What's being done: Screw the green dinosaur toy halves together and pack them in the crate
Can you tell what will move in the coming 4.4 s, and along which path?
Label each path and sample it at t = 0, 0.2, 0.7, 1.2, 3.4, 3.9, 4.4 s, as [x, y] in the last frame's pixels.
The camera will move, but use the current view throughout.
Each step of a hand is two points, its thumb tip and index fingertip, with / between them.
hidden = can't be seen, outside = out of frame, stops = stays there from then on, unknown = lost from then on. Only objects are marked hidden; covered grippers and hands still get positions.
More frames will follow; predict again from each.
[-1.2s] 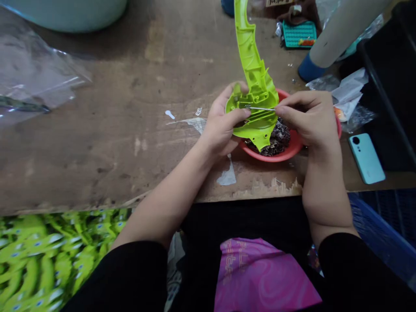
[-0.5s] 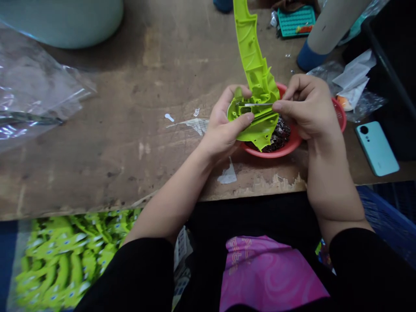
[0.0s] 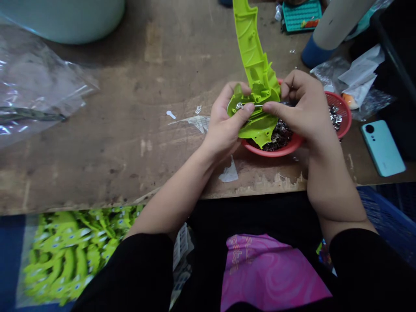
green dinosaur toy half: [259, 97] [262, 102] [264, 110] [265, 113] hidden hidden hidden
long thin screwdriver: hidden [317, 90] [322, 105] [319, 109] hidden [302, 161] [312, 154]
left hand: [258, 103]/[245, 98] [260, 109]/[252, 96] [270, 119]/[259, 107] [270, 117]/[257, 111] [152, 181]/[157, 164] [148, 184]/[154, 167] [149, 184]/[151, 168]
right hand: [255, 108]/[283, 100] [293, 81]/[300, 99] [271, 96]/[266, 117] [281, 89]/[272, 112] unknown

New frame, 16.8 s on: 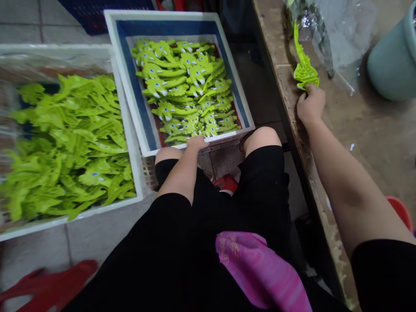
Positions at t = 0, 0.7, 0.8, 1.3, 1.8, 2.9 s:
white crate with blue lining: [181, 84] [181, 90] [181, 88] [165, 91] stops
green dinosaur toy half: hidden hidden hidden hidden [205, 97] [201, 118]
green dinosaur toy half: hidden hidden hidden hidden [204, 93] [196, 112]
left hand: [209, 147]/[204, 143] [206, 154]/[202, 149] [208, 153]/[205, 149] [216, 124]/[214, 132] [209, 107]/[198, 101] [185, 100]/[187, 114]
right hand: [304, 97]/[301, 90] [306, 99]/[309, 86] [306, 100]/[314, 78] [217, 104]/[214, 98] [212, 97]/[215, 103] [201, 109]/[203, 104]

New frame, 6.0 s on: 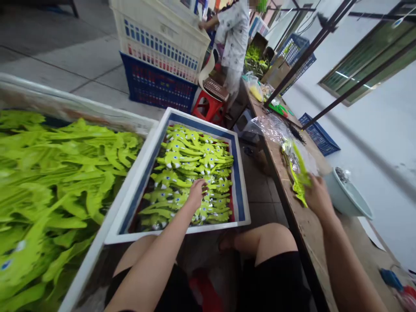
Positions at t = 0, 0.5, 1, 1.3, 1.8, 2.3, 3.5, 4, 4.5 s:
green dinosaur toy half: [303, 173] [292, 181] [292, 181] [292, 181] [292, 181] [292, 181] [292, 181] hidden hidden
green dinosaur toy half: hidden hidden [207, 191] [208, 185] [214, 184] [212, 185] [212, 180] [213, 190] [215, 202]
green dinosaur toy half: hidden hidden hidden hidden [220, 184] [220, 183] [227, 178] [227, 190] [229, 200]
left hand: [205, 176]/[204, 178] [202, 175]/[203, 177] [196, 179]/[195, 182] [208, 182]/[200, 184] [222, 197]/[220, 185] [217, 198]/[218, 182] [226, 192]/[215, 176] unknown
right hand: [301, 186]/[299, 174] [293, 186]/[306, 183] [215, 197]/[212, 188] [211, 192]/[211, 188] unknown

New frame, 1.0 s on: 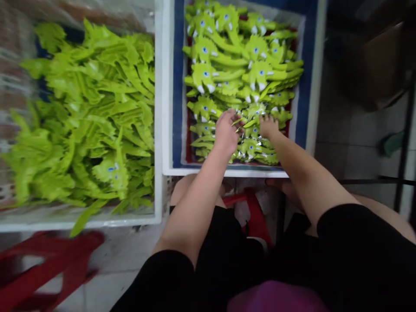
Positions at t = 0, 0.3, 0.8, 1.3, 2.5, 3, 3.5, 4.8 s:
green dinosaur toy half: [254, 121] [254, 114] [264, 115] [260, 117] [260, 108] [262, 127] [263, 145] [83, 71]
green dinosaur toy half: hidden hidden [275, 118] [275, 117] [293, 106] [289, 136] [287, 149] hidden
left hand: [233, 105]/[234, 111] [253, 111]/[242, 113] [276, 143]/[273, 119] [267, 144]/[271, 114] [287, 140]/[266, 102] unknown
right hand: [263, 131]/[260, 117] [258, 124]/[259, 118] unknown

